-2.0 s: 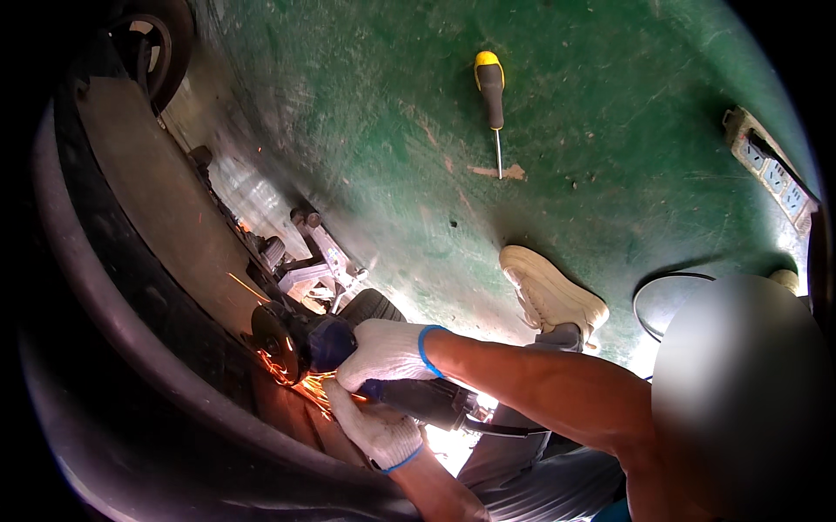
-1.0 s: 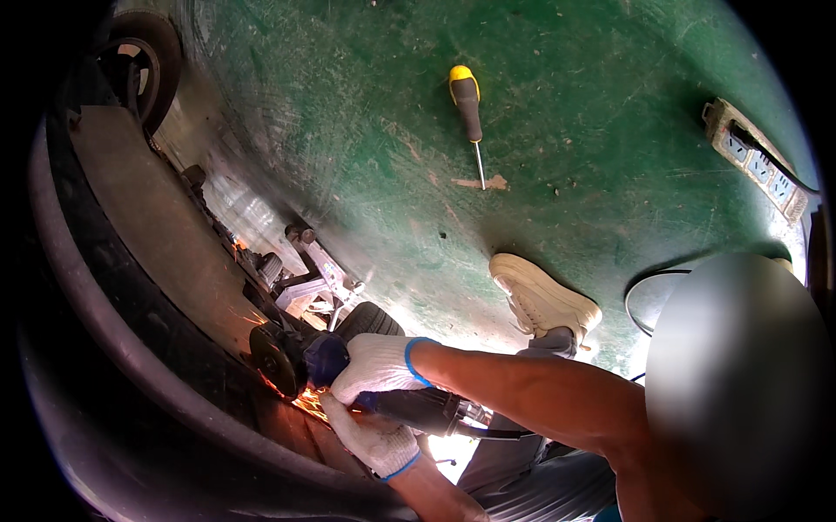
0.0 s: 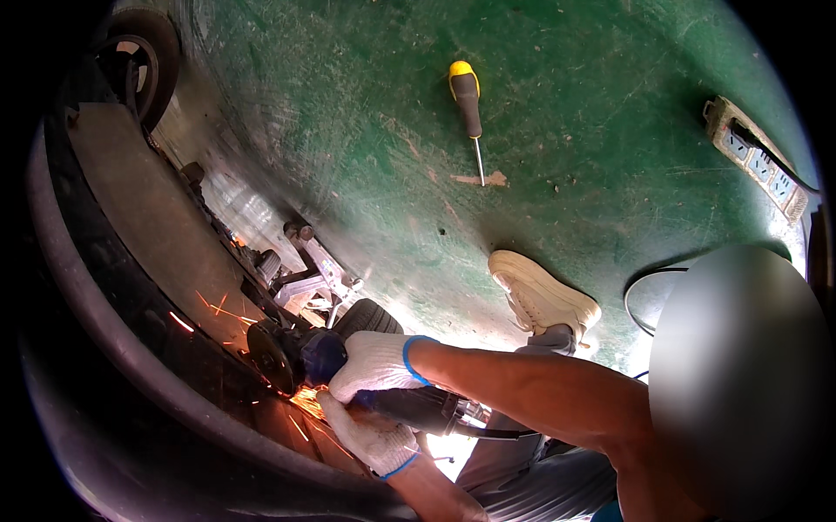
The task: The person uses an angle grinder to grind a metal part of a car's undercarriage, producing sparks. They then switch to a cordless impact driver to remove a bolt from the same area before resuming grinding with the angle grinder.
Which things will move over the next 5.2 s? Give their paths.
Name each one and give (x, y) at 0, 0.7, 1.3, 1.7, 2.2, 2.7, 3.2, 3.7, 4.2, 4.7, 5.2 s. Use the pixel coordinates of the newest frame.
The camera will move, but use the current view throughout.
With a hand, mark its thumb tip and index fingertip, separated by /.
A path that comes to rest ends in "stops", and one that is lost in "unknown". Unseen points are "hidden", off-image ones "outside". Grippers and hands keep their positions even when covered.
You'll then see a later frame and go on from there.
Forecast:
blue corded angle grinder: (334, 365) (334, 366) (347, 356) (383, 275) (412, 273) (422, 267) (436, 194) (441, 196) (456, 211) stops
left hand: (316, 396)/(338, 373) (314, 397)/(338, 371) (323, 395)/(349, 361) (485, 378)/(413, 345) (496, 365)/(464, 317) (509, 359)/(471, 316) (512, 441)/(461, 396) (505, 446)/(458, 398) (493, 456)/(452, 413) (490, 461)/(446, 410) (495, 456)/(454, 401)
right hand: (343, 396)/(358, 391) (341, 395)/(357, 391) (353, 383)/(371, 374) (372, 310)/(403, 301) (402, 305)/(429, 299) (410, 298)/(437, 290) (453, 220)/(464, 194) (463, 217)/(465, 182) (332, 291)/(341, 289) (260, 360)/(263, 364) (248, 363)/(263, 367)

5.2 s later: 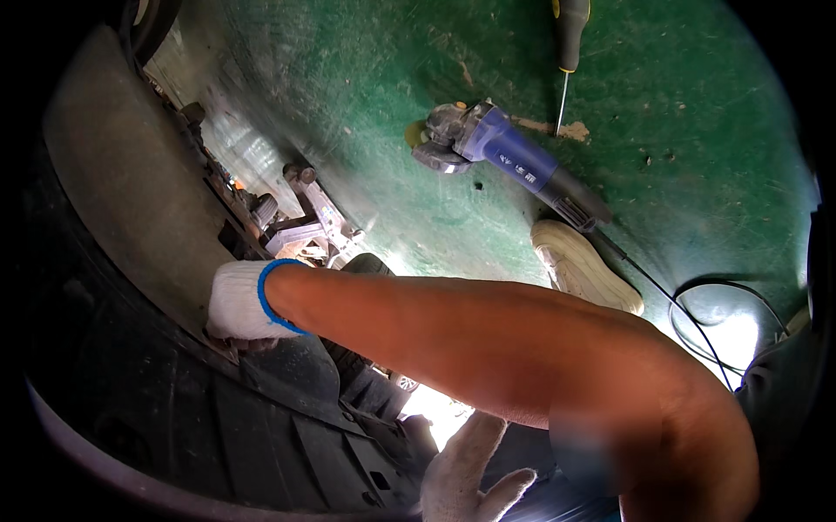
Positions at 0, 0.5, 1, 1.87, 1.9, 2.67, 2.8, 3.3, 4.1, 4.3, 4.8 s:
orange and black cordless impact driver: hidden outside outside (548, 93) (543, 104) (420, 281) (407, 272) (369, 262) (367, 256) (372, 263) (370, 267)
left hand: (531, 477)/(494, 411) (516, 473)/(481, 419) (549, 485)/(517, 431) (340, 284)/(336, 227) (336, 282)/(336, 229) (291, 280)/(301, 244) (287, 269)/(289, 239) (240, 279)/(250, 248) (234, 283)/(239, 247) (235, 286)/(249, 252) (234, 280)/(247, 256)
right hand: (220, 335)/(240, 340) (339, 253)/(355, 243) unknown

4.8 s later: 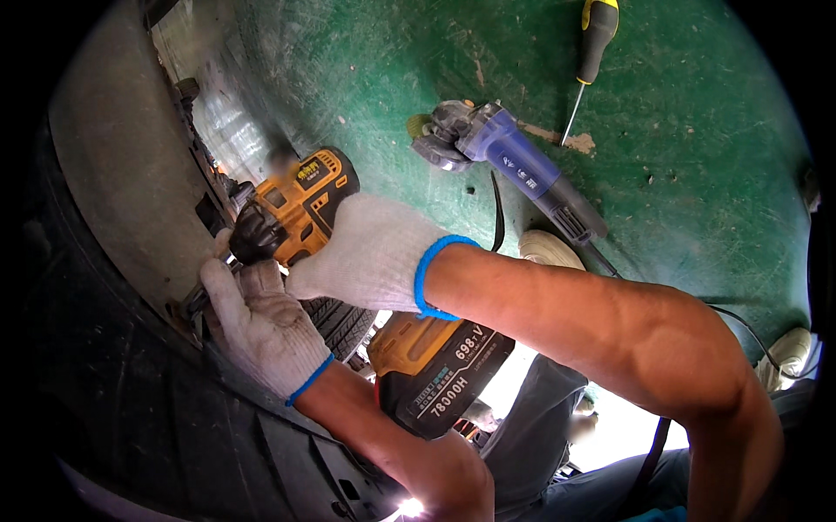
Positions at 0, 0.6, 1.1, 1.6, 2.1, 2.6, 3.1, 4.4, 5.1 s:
orange and black cordless impact driver: (353, 264) (357, 262) (382, 251) (413, 244) (450, 213) (395, 236) (370, 254) (354, 259) (383, 243)
left hand: (208, 259)/(225, 234) (212, 256)/(228, 234) (228, 247)/(242, 227) (240, 246)/(262, 219) (244, 235)/(252, 194) (215, 256)/(237, 223) (211, 264)/(227, 234) (194, 282)/(214, 252) (221, 241)/(239, 217)
right hand: (300, 278)/(357, 266) (285, 289)/(364, 273) (316, 279)/(383, 280) (344, 270)/(402, 280) (380, 262)/(442, 244) (329, 272)/(399, 262) (312, 282)/(380, 268) (301, 283)/(359, 269) (290, 284)/(386, 282)

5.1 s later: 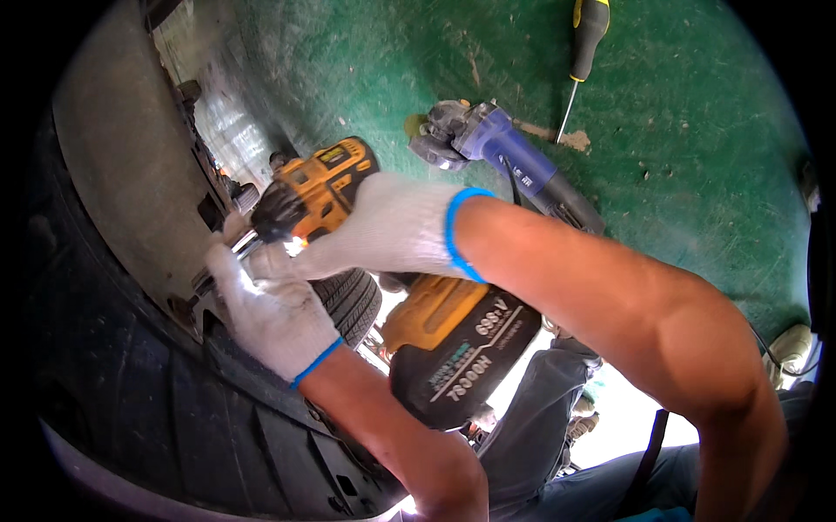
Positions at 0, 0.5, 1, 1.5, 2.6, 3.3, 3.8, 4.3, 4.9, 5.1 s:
orange and black cordless impact driver: (379, 243) (532, 88) (708, 59) (677, 23) (642, 13) (655, 6) (723, 34) (524, 156) (368, 273) (374, 263)
left hand: (220, 242)/(237, 219) (360, 170)/(378, 150) (503, 167)/(474, 164) (517, 171)/(490, 169) (523, 170)/(497, 170) (519, 168)/(490, 168) (537, 172)/(502, 166) (400, 172)/(402, 146) (210, 269)/(229, 234) (203, 248)/(232, 216)
right hand: (285, 282)/(379, 280) (536, 88)/(531, 62) (508, 139)/(505, 103) (462, 212)/(461, 180) (465, 209)/(465, 179) (468, 211)/(466, 182) (480, 216)/(477, 185) unknown

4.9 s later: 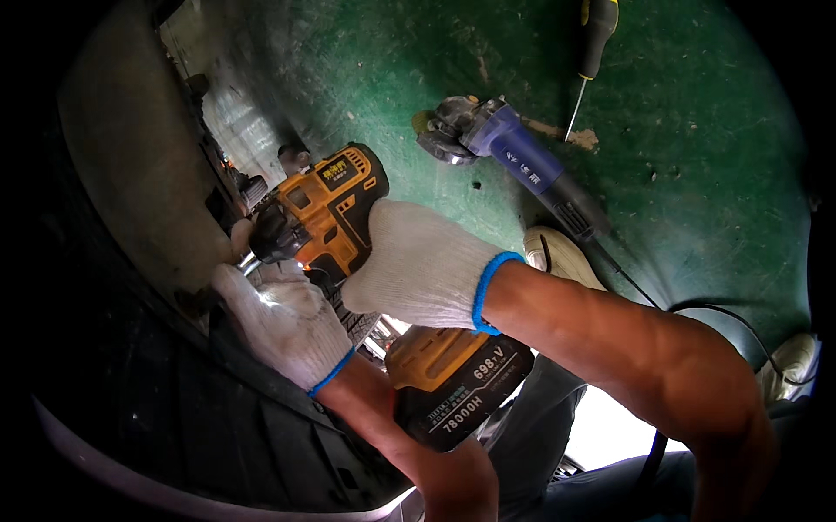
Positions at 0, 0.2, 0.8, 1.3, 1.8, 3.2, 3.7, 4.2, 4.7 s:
blue corded angle grinder: (522, 159) (522, 159) (522, 159) (522, 159) (522, 159) (504, 154) (472, 209) (458, 224) (374, 330)
orange and black cordless impact driver: (372, 268) (378, 259) (364, 276) (357, 268) (394, 224) (689, 44) stops
left hand: (223, 260)/(242, 227) (217, 241)/(245, 210) (212, 261)/(239, 234) (209, 267)/(234, 238) (235, 225)/(265, 202) (559, 198)/(529, 188) (539, 335)/(494, 257) (520, 352)/(482, 291) (302, 355)/(333, 304)
right hand: (366, 291)/(392, 268) (365, 282)/(395, 268) (320, 304)/(365, 297) (289, 281)/(355, 278) (319, 268)/(401, 259) (495, 189)/(531, 159) (419, 196)/(435, 192) (423, 251)/(452, 230) (361, 371)/(378, 347)

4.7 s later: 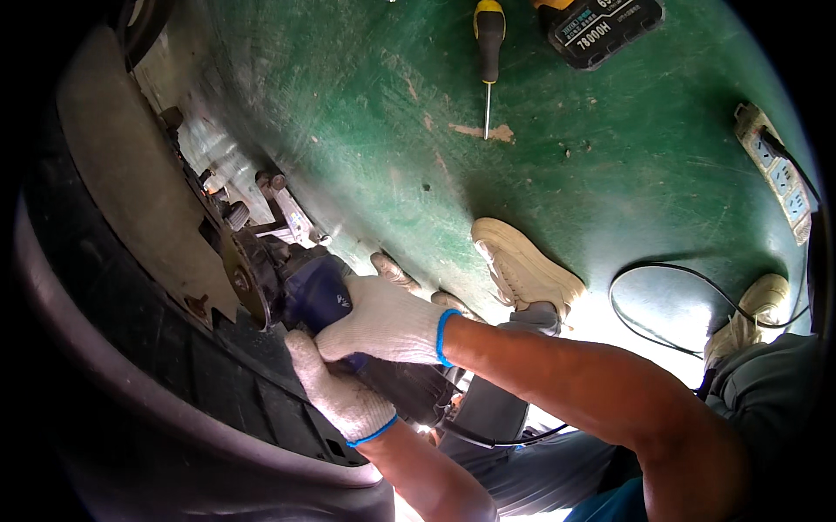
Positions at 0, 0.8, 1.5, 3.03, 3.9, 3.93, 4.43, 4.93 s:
blue corded angle grinder: (334, 313) (307, 334) (306, 334) (304, 327) (303, 328) (304, 329) (317, 325) (310, 328)
left hand: (281, 339)/(304, 300) (262, 346)/(294, 308) (266, 350)/(292, 314) (267, 346)/(291, 309) (263, 343)/(289, 309) (264, 344)/(289, 309) (271, 340)/(298, 309) (267, 345)/(296, 302)
right hand: (328, 347)/(345, 333) (304, 372)/(317, 333) (306, 373)/(308, 333) (312, 367)/(312, 340) (314, 368)/(316, 341) (315, 368)/(317, 341) (323, 358)/(332, 341) (312, 361)/(322, 341)

